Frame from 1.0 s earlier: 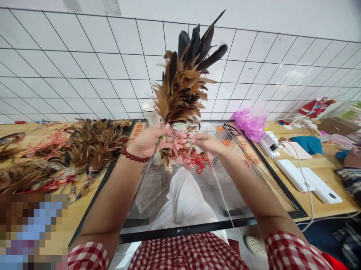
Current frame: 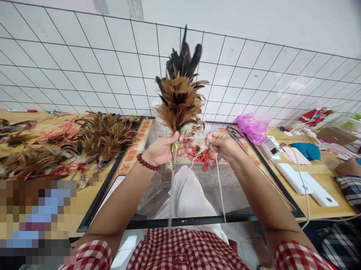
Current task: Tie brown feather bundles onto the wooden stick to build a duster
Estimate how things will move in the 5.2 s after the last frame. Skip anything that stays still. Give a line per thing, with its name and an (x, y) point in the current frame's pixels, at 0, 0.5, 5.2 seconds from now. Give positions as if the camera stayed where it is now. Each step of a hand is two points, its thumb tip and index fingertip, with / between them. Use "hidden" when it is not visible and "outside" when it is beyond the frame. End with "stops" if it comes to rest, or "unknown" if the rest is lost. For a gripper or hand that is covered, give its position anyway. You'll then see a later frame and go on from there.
feather duster on wooden stick: (179, 103) (179, 121) (269, 115)
white string: (219, 184) (229, 190) (245, 224)
left hand: (182, 132)/(180, 139) (180, 142)/(180, 145) (233, 155)/(228, 154)
right hand: (206, 138)/(208, 145) (210, 143)/(212, 149) (267, 223)/(249, 212)

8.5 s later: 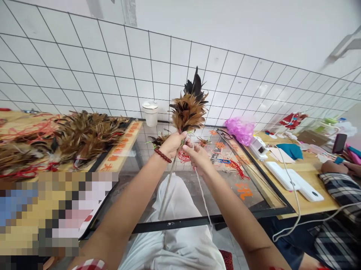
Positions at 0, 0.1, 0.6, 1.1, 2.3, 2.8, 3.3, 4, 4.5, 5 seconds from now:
feather duster on wooden stick: (187, 114) (185, 115) (174, 114) (162, 137) (172, 145) stops
white string: (201, 187) (201, 187) (199, 189) (203, 195) (211, 190) (204, 191) (203, 190) (200, 190) (200, 191) (197, 191)
left hand: (190, 133)/(188, 137) (186, 134)/(185, 137) (177, 131)/(179, 133) (166, 153)/(168, 155) (192, 152)/(190, 152) (187, 146)/(184, 148) (193, 151)/(192, 151) (193, 150)/(191, 153) (191, 151)/(190, 154) (190, 148)/(190, 156)
right hand: (183, 145)/(188, 148) (182, 146)/(189, 151) (183, 150)/(186, 152) (185, 160)/(186, 164) (193, 149)/(195, 153) (193, 151)/(193, 142) (189, 151)/(193, 141) (193, 150)/(191, 150) (194, 154)/(188, 149) (193, 152)/(192, 155)

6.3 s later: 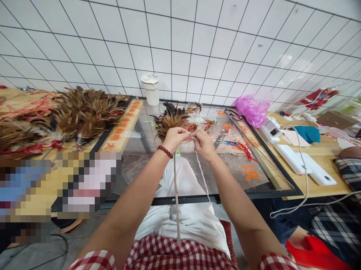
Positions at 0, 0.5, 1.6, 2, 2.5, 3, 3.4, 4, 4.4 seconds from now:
left hand: (190, 135)/(189, 135) (189, 134)/(187, 132) (194, 139)/(193, 139) (193, 135)/(192, 136) (192, 136)/(190, 137) (192, 136)/(190, 137) (194, 136)/(191, 137) (195, 141)/(191, 143) (185, 136)/(182, 139)
right hand: (193, 137)/(189, 139) (191, 138)/(188, 140) (197, 132)/(194, 132) (193, 136)/(190, 137) (192, 136)/(190, 137) (191, 137)/(189, 139) (196, 133)/(195, 135) (197, 131)/(197, 134) (180, 142)/(182, 148)

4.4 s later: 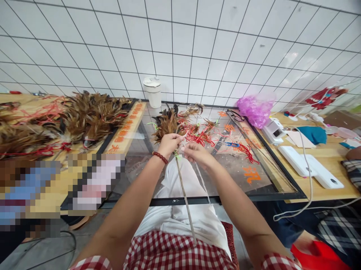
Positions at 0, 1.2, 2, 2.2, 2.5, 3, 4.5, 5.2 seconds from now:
feather duster on wooden stick: (168, 126) (168, 126) (163, 126) (166, 124) (166, 119) hidden (179, 144) (109, 88)
white string: (200, 176) (215, 175) (186, 176) (188, 180) (194, 174) (205, 179) hidden (205, 145)
left hand: (186, 137)/(183, 140) (165, 137)/(163, 140) (168, 141)/(167, 146) (168, 140)/(167, 144) (163, 134)/(166, 140) unknown
right hand: (180, 144)/(183, 149) (201, 145)/(200, 151) (171, 154)/(175, 154) (167, 156)/(173, 156) (179, 135)/(181, 139) (176, 139)/(176, 143) unknown

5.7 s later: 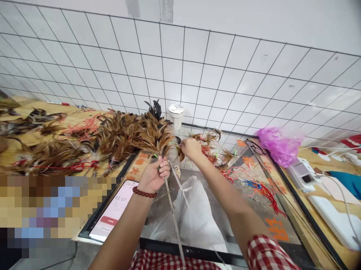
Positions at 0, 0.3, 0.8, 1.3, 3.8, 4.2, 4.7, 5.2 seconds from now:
feather duster on wooden stick: (155, 137) (158, 127) (199, 116) (203, 119) (228, 110) (227, 117) (172, 113) (160, 116)
white string: (180, 187) (179, 175) (201, 179) (199, 175) (223, 160) (231, 202) (185, 169) (183, 172)
brown feather bundle with green tie: (182, 149) (193, 147) (191, 131) (192, 128) (212, 128) (214, 132) (171, 132) (164, 131)
small loose dark feather: hidden hidden (178, 140) (178, 140) (178, 140) (178, 140) (175, 145) (173, 149)
left hand: (163, 157)/(164, 159) (167, 147)/(169, 149) (199, 143)/(198, 147) (205, 145)/(200, 149) (214, 143)/(213, 148) (216, 149)/(214, 153) (175, 147)/(176, 150) (169, 146)/(169, 150)
right hand: (183, 145)/(184, 146) (189, 141)/(188, 142) (202, 144)/(196, 146) (201, 143)/(197, 142) (259, 181)/(255, 171) (220, 157)/(219, 163) (204, 153)/(200, 153) (179, 153)/(180, 152)

